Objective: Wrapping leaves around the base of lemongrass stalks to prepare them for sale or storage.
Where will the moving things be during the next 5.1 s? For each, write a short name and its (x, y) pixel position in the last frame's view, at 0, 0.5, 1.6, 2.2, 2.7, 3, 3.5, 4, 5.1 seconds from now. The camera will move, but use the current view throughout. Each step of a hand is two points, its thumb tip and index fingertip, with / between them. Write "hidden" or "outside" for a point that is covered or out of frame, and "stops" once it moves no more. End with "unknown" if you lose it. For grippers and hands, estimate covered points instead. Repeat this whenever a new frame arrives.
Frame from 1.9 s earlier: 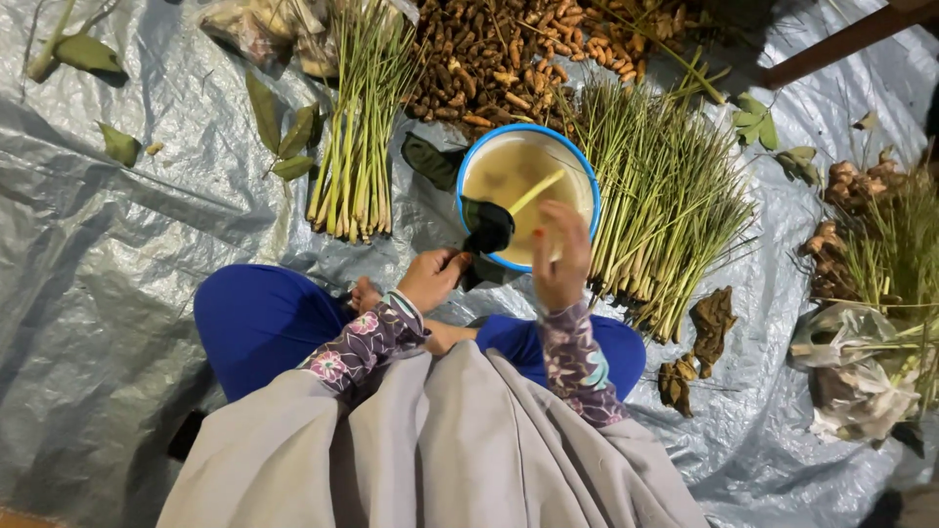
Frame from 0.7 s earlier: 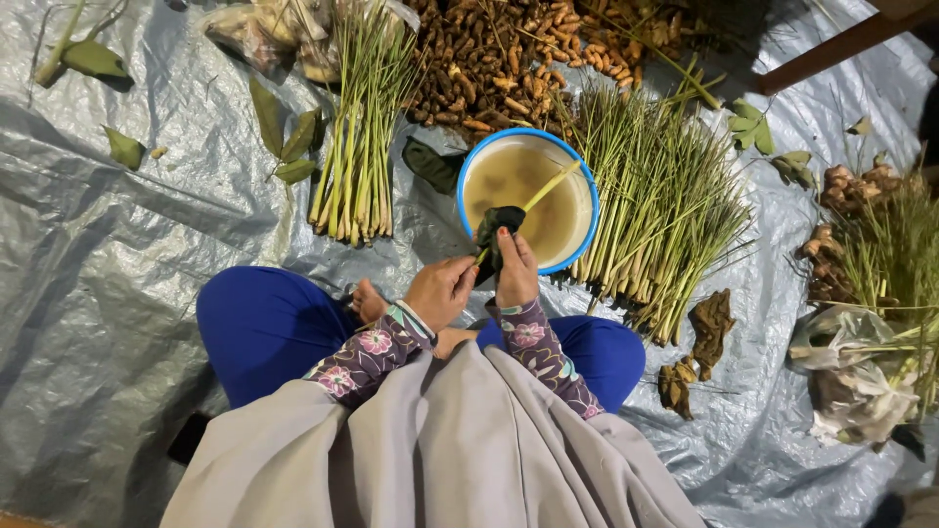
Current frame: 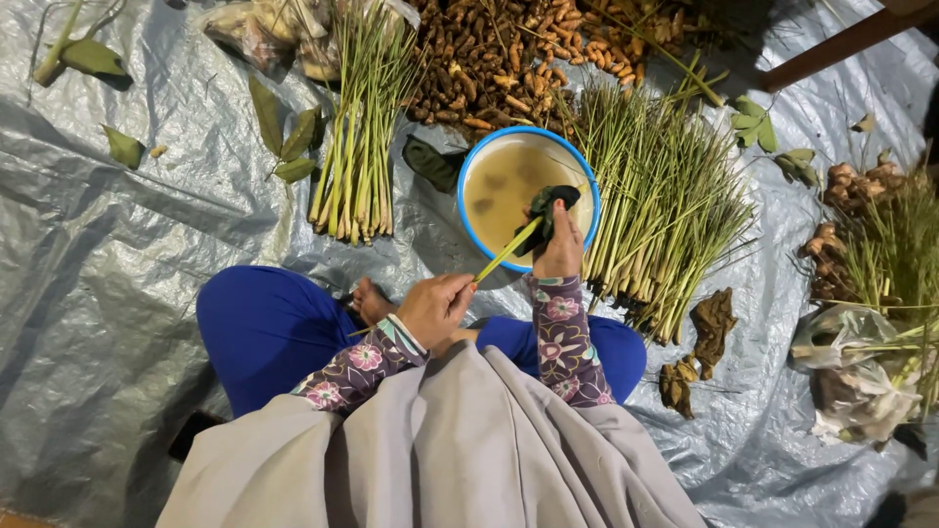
dark green cloth: (546, 214) (569, 205) (502, 231) (552, 213) (563, 212) (560, 230) (525, 268) (483, 271) (496, 232)
lemongrass stalk: (502, 257) (507, 255) (525, 216) (513, 253) (505, 259) (489, 248) (462, 181) (414, 153) (523, 176)
left hand: (471, 290)/(476, 283) (469, 294)/(478, 289) (480, 265)/(473, 278) (478, 287)/(471, 298) (465, 299)/(459, 303) (430, 273)/(430, 274) (430, 188)/(436, 172) (468, 228)/(471, 229) (478, 281)/(470, 288)
right hand: (558, 200)/(546, 200) (582, 194)/(567, 194) (528, 224)/(523, 216) (573, 201)/(560, 198) (585, 200)/(568, 202) (564, 217)/(561, 220) (535, 243)/(527, 247) (491, 248)/(480, 253) (506, 221)/(501, 224)

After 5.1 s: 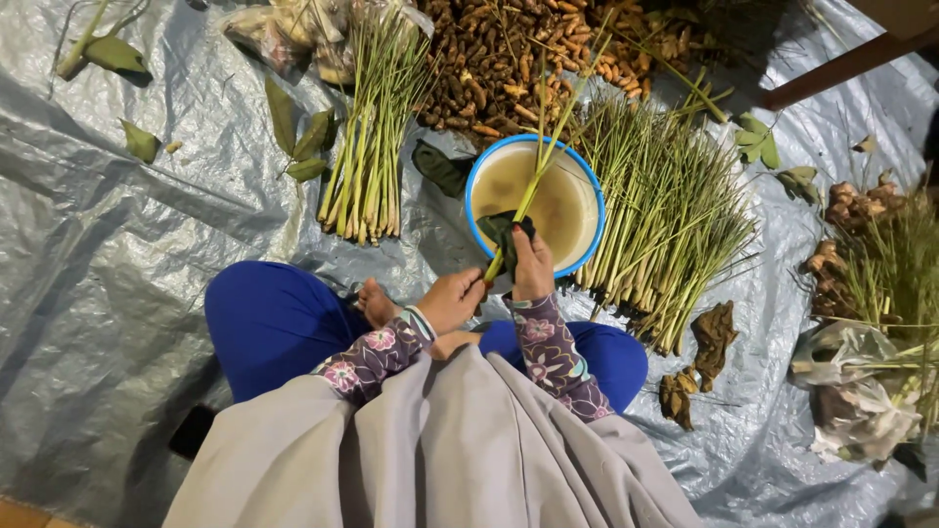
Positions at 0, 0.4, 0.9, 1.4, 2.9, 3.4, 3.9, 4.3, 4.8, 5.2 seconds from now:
dark green cloth: (505, 238) (529, 225) (554, 212) (581, 191) (643, 270) (584, 291) (684, 311) (716, 349) (676, 330) (698, 324)
lemongrass stalk: (534, 183) (542, 210) (532, 248) (508, 254) (356, 126) (361, 127) hidden hidden hidden hidden
left hand: (486, 285)/(477, 292) (485, 302)/(476, 310) (476, 314)/(471, 319) (429, 318)/(434, 313) (362, 189)/(355, 189) (362, 192)/(343, 178) (397, 240)/(382, 222) (425, 269)/(420, 248) (434, 278)/(433, 258) (426, 279)/(424, 261)
right hand: (515, 227)/(510, 230) (543, 213)/(543, 208) (571, 199)/(567, 198) (597, 179)/(592, 178) (647, 267)/(660, 255) (598, 281)/(592, 278) (714, 305)/(706, 309) (741, 344)/(729, 347) (665, 323)/(672, 331) (683, 323)/(684, 330)

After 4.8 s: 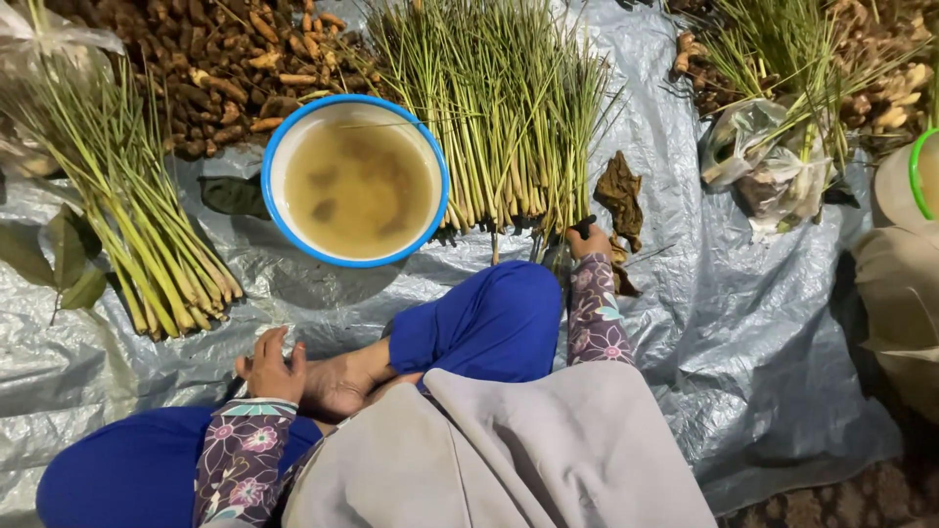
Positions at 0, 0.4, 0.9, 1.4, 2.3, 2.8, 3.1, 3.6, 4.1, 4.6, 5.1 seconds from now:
dark green cloth: (582, 230) (591, 224) (530, 303) (420, 349) (332, 346) (334, 327) (332, 325) (328, 337) (332, 319) (330, 320) (344, 297)
lemongrass stalk: hidden (576, 162) (545, 213) (374, 220) (320, 238) (325, 246) (329, 252) (312, 242) (328, 286) (329, 324) (335, 344)
left hand: (301, 345)/(286, 328) (301, 346)/(285, 330) (352, 328)/(347, 313) (396, 339)/(399, 325) (327, 375)/(332, 367) (326, 398)/(330, 398) (332, 412)/(331, 408) (312, 382)/(320, 381) (316, 390)/(324, 392) (318, 399)/(327, 399) (322, 412)/(331, 411)
right hand: (567, 230)/(581, 232) (575, 231)/(581, 235) (543, 281)/(532, 288) (412, 359)/(412, 359) (335, 340)/(332, 345) (332, 313)/(332, 321) (326, 307)/(329, 316) (326, 318)/(328, 324) (329, 296)/(332, 304) (326, 295)/(329, 303) (343, 275)/(345, 280)

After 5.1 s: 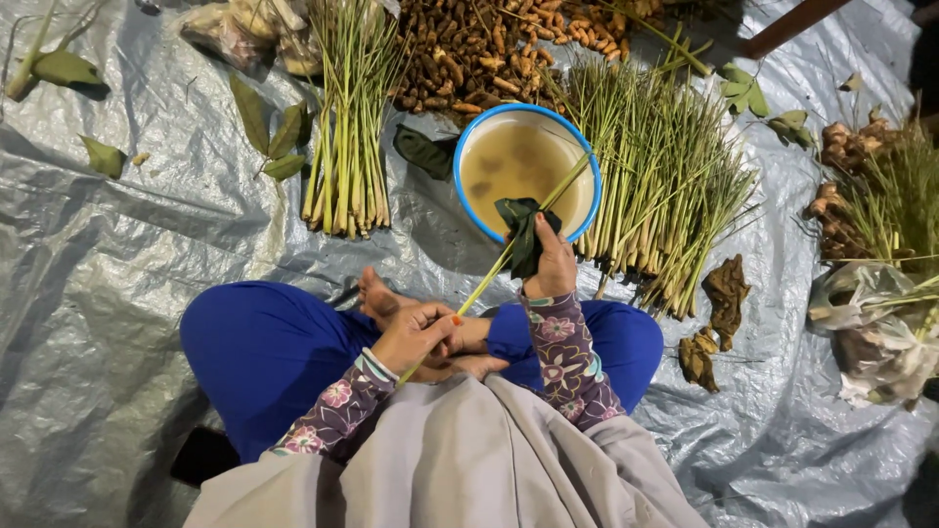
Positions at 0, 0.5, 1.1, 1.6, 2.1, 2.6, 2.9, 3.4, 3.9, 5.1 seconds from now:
dark green cloth: (525, 232) (538, 220) (558, 210) (584, 201) (623, 207) (460, 261) (480, 252) (498, 240) (504, 233) (530, 221)
lemongrass stalk: (497, 267) (496, 269) (490, 271) (484, 276) (428, 215) (499, 185) (518, 193) (519, 209) (508, 232) (487, 265)
left hand: (456, 320)/(461, 323) (444, 328)/(450, 333) (427, 335)/(432, 339) (408, 342)/(416, 343) (398, 292)/(405, 295) (457, 277)/(461, 281) (463, 284)/(467, 289) (463, 297)/(471, 299) (463, 300)/(470, 301) (444, 316)/(444, 322)
right hand: (536, 213)/(532, 219) (549, 206)/(546, 211) (575, 197)/(573, 202) (600, 186)/(597, 192) (670, 202)/(643, 187) (464, 257)/(460, 262) (484, 240)/(480, 246) (505, 223)/(500, 229) (516, 216)/(511, 221) (539, 206)/(532, 209)

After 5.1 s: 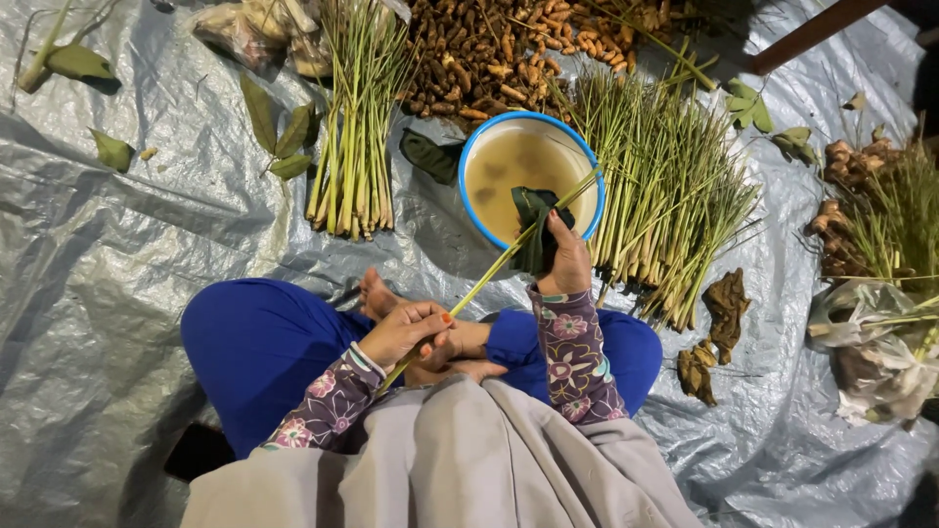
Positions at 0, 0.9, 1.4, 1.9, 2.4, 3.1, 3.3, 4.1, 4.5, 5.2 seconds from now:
dark green cloth: (538, 226) (562, 211) (593, 190) (668, 189) (475, 223) (459, 248) (453, 253) (452, 276) (466, 279) (499, 265)
lemongrass stalk: (494, 268) (489, 275) (498, 265) (461, 234) (483, 177) (441, 175) (436, 178) (392, 161) (382, 163) (374, 176)
left hand: (449, 317)/(450, 324) (440, 324)/(446, 323) (434, 323)/(444, 314) (437, 282)/(440, 278) (468, 244)/(471, 242) (453, 188)/(458, 190) (442, 177)/(446, 180) (380, 136)/(387, 137) (364, 134)/(365, 138) (365, 166)/(366, 170)
right hand: (548, 211)/(541, 214) (567, 198)/(565, 196) (604, 180)/(597, 175) (708, 187)/(690, 172) (467, 218)/(471, 229) (456, 231)/(459, 247) (453, 233)/(455, 251) (452, 261)/(452, 275) (466, 264)/(464, 274) (499, 249)/(497, 261)

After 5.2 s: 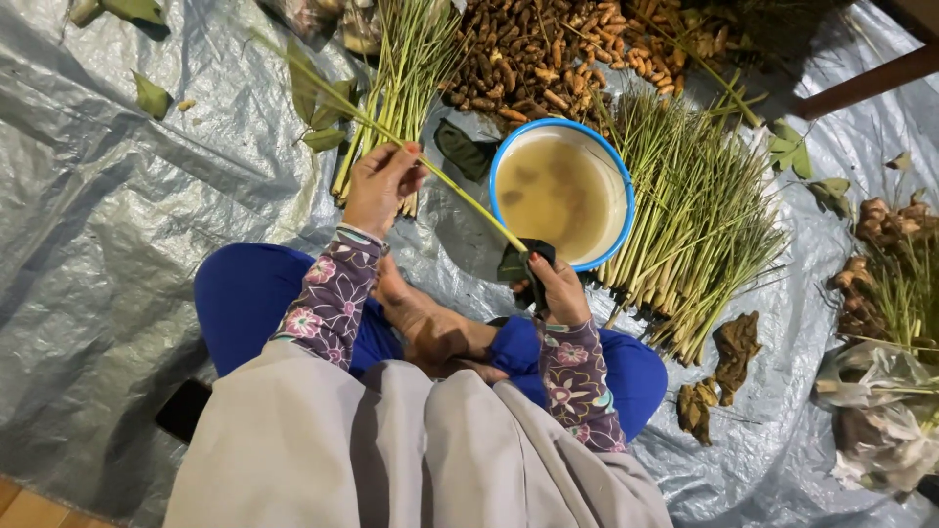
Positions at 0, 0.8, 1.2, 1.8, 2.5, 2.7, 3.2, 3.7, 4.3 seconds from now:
dark green cloth: (527, 267) (486, 233) (501, 233) (540, 228) (561, 230) (561, 235) (502, 242) (537, 233) (562, 233)
lemongrass stalk: (418, 158) (452, 222) (446, 229) (425, 228) (424, 232) (422, 226) (453, 241) (434, 240) (417, 234)
left hand: (413, 147)/(412, 152) (478, 216)/(476, 218) (471, 222)/(468, 225) (442, 222)/(443, 225) (446, 226)/(447, 229) (444, 223)/(445, 224) (483, 238)/(480, 232) (436, 243)/(460, 233) (443, 231)/(443, 228)
right hand: (529, 252)/(525, 263) (518, 224)/(499, 213) (520, 220)/(510, 215) (558, 215)/(549, 209) (594, 217)/(571, 211) (601, 225)/(574, 215) (516, 226)/(511, 224) (557, 222)/(550, 218) (580, 222)/(576, 216)

